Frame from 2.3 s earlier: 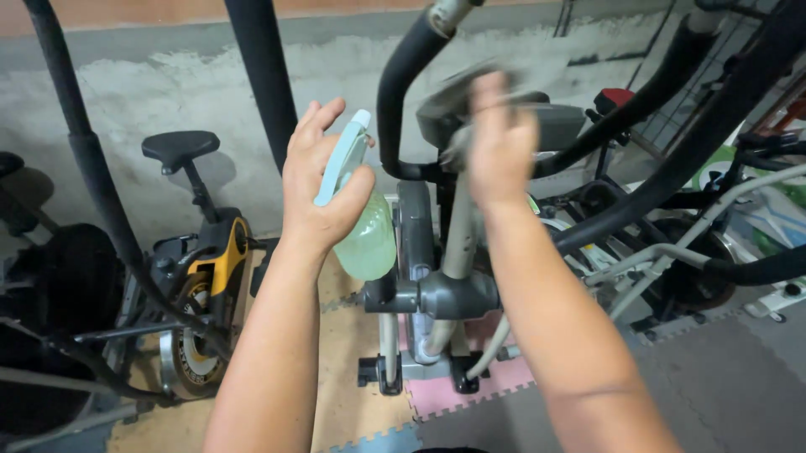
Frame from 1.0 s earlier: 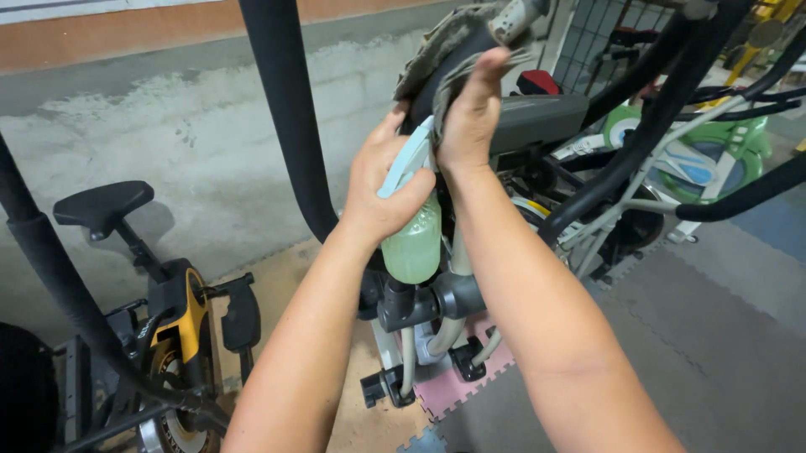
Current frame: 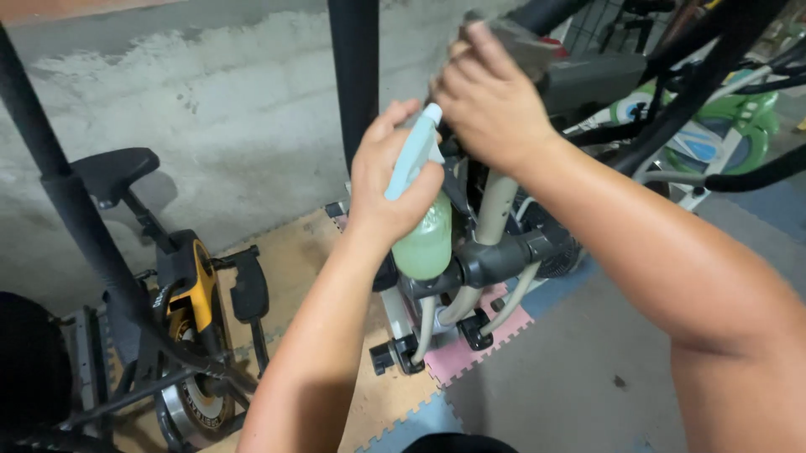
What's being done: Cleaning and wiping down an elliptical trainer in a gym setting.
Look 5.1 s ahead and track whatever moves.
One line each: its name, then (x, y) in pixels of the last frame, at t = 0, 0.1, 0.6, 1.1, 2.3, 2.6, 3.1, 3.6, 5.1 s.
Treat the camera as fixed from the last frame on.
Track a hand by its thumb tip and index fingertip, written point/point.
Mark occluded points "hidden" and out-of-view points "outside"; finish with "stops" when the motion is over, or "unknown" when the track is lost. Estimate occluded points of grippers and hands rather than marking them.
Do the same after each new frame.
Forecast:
green spray bottle with light blue trigger: (421, 210) (415, 222) (400, 243) (429, 246) (422, 352) (425, 366) (417, 378) (415, 386) (355, 416)
gray-brown cleaning cloth: (504, 53) (512, 44) (449, 159) (428, 160) (407, 241) (408, 253) (415, 304) (423, 292) (406, 313)
left hand: (429, 166)/(432, 140) (427, 180)/(430, 152) (408, 205)/(411, 183) (438, 209)/(434, 186) (421, 327)/(408, 305) (417, 341)/(402, 315) (419, 349)/(412, 328) (417, 360)/(411, 337) (365, 393)/(365, 360)
right hand: (448, 108)/(450, 83) (455, 98)/(445, 72) (439, 199)/(413, 180) (416, 175)/(426, 140) (403, 265)/(397, 248) (402, 277)/(402, 251) (421, 322)/(417, 294) (420, 296)/(412, 269) (392, 360)/(393, 337)

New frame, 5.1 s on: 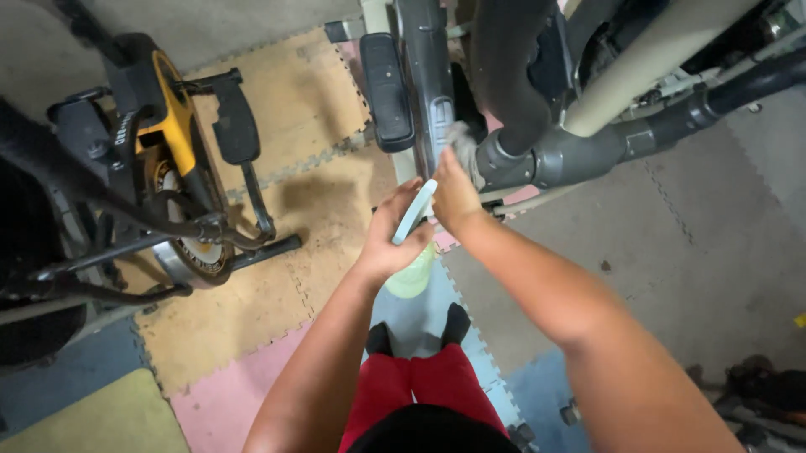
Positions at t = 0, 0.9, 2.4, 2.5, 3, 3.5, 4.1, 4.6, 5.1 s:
green spray bottle with light blue trigger: (411, 252) (422, 265) (409, 257) (408, 259) (412, 262) (418, 263) (448, 252) (453, 246) (464, 248)
gray-brown cleaning cloth: (462, 151) (435, 196) (436, 173) (426, 190) (427, 198) (416, 217) (460, 193) (460, 195) (462, 201)
left hand: (425, 229)/(427, 193) (430, 251)/(420, 219) (411, 249)/(406, 228) (411, 250)/(406, 229) (414, 251)/(410, 230) (423, 255)/(420, 235) (452, 243)/(450, 218) (456, 237)/(458, 217) (466, 248)/(465, 230)
right hand: (437, 202)/(440, 177) (439, 196)/(450, 193) (418, 198)/(417, 188) (418, 202)/(413, 194) (417, 209)/(412, 201) (417, 228)/(416, 221) (468, 184)/(493, 172) (465, 186)/(491, 173) (452, 198)/(473, 189)

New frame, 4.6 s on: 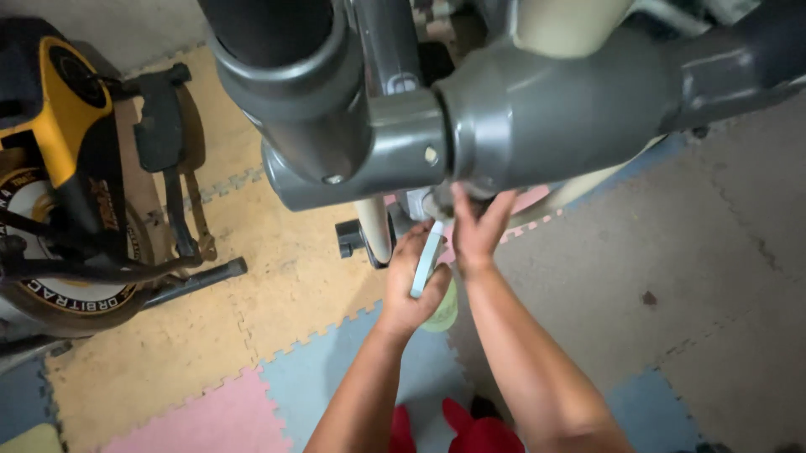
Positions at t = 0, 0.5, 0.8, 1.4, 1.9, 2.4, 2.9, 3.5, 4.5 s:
green spray bottle with light blue trigger: (435, 284) (453, 286) (458, 292) (474, 319) (537, 313) (530, 305) (534, 322) (501, 447) hidden
gray-brown cleaning cloth: (451, 199) (464, 210) (475, 216) (531, 221) (556, 205) (529, 222) (531, 221) (560, 306) hidden
left hand: (440, 269)/(441, 235) (458, 285)/(454, 257) (465, 286)/(460, 252) (477, 298)/(470, 266) (541, 293)/(534, 258) (536, 291)/(528, 253) (542, 310)/(538, 270) (527, 405)/(526, 342) unknown
right hand: (458, 185)/(498, 164) (449, 206)/(479, 192) (455, 208)/(485, 193) (509, 208)/(509, 206) (562, 189)/(580, 177) (530, 218)/(548, 198) (536, 221)/(556, 198) (604, 276)/(559, 267) unknown

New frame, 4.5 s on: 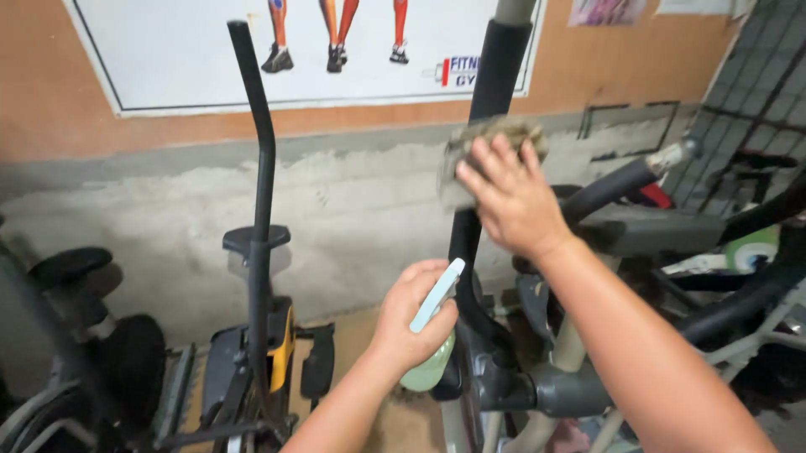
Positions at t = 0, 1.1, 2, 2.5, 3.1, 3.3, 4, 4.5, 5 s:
green spray bottle with light blue trigger: (429, 337) (456, 235) (437, 195) (452, 179) (455, 183) (454, 184) (457, 190) (427, 202) (430, 203)
gray-brown cleaning cloth: (485, 154) (505, 94) (509, 152) (528, 124) (542, 50) (538, 58) (498, 183) (515, 111) (507, 136)
left hand: (449, 302)/(453, 278) (466, 193)/(471, 166) (462, 152)/(471, 128) (473, 128)/(494, 87) (481, 138)/(499, 93) (480, 137)/(496, 82) (479, 146)/(497, 125) (448, 158)/(457, 113) (446, 161)/(465, 137)
right hand: (485, 205)/(460, 170) (508, 150)/(479, 118) (526, 176)/(490, 152) (523, 167)/(500, 127) (528, 79)/(557, 33) (519, 98)/(561, 48) (516, 160)/(496, 159) (501, 157)/(487, 116) (509, 155)/(517, 147)

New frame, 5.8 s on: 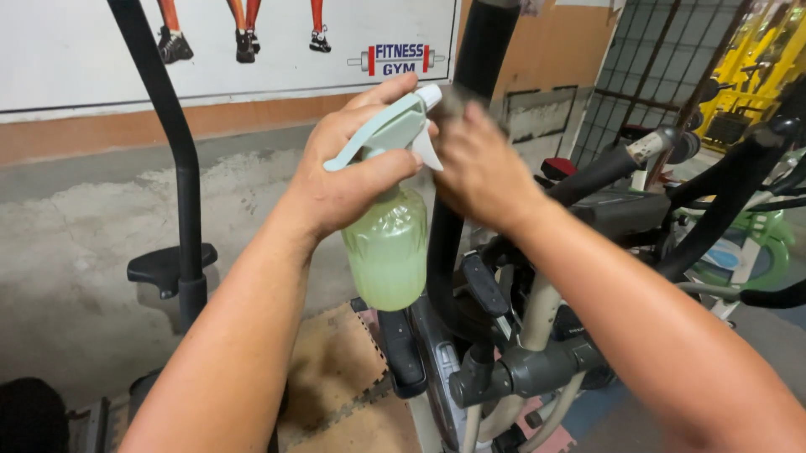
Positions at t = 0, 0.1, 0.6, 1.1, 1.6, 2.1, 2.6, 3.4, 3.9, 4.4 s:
green spray bottle with light blue trigger: (387, 220) (384, 217) (422, 162) (437, 155) (448, 158) (405, 200) (388, 247) (383, 287) (388, 297) (387, 312)
gray-brown cleaning cloth: (463, 120) (453, 160) (469, 115) (488, 64) (510, 4) (476, 8) (458, 78) (431, 200) (417, 186) (424, 102)
left hand: (407, 161)/(426, 132) (407, 157)/(426, 127) (454, 90)/(465, 65) (464, 83)/(479, 57) (463, 84)/(467, 19) (420, 140)/(437, 120) (404, 204)/(419, 173) (405, 250)/(413, 230) (407, 261)/(416, 230) (403, 275)/(415, 254)
right hand: (442, 173)/(429, 153) (447, 203)/(429, 184) unknown

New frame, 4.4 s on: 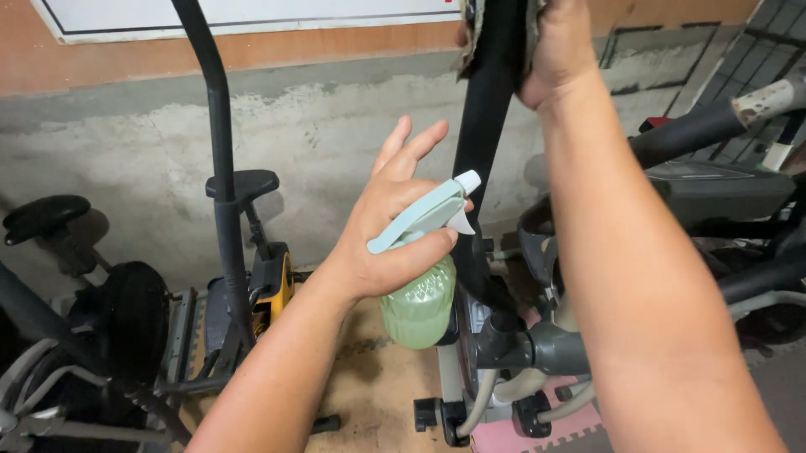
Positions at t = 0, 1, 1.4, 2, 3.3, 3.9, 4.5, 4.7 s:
green spray bottle with light blue trigger: (418, 277) (422, 279) (421, 282) (434, 347) (454, 409) (295, 403) (195, 302) (198, 301)
gray-brown cleaning cloth: (504, 31) (480, 98) (479, 177) (478, 257) (537, 336) (382, 325) (220, 157) (226, 153)
left hand: (442, 240)/(460, 219) (449, 244)/(465, 219) (441, 252)/(457, 225) (456, 322)/(471, 302) (465, 381)/(472, 355) (305, 365)/(310, 349) (217, 267)/(221, 245) (221, 271)/(228, 246)
right hand: outside (461, 156)/(449, 127) unknown

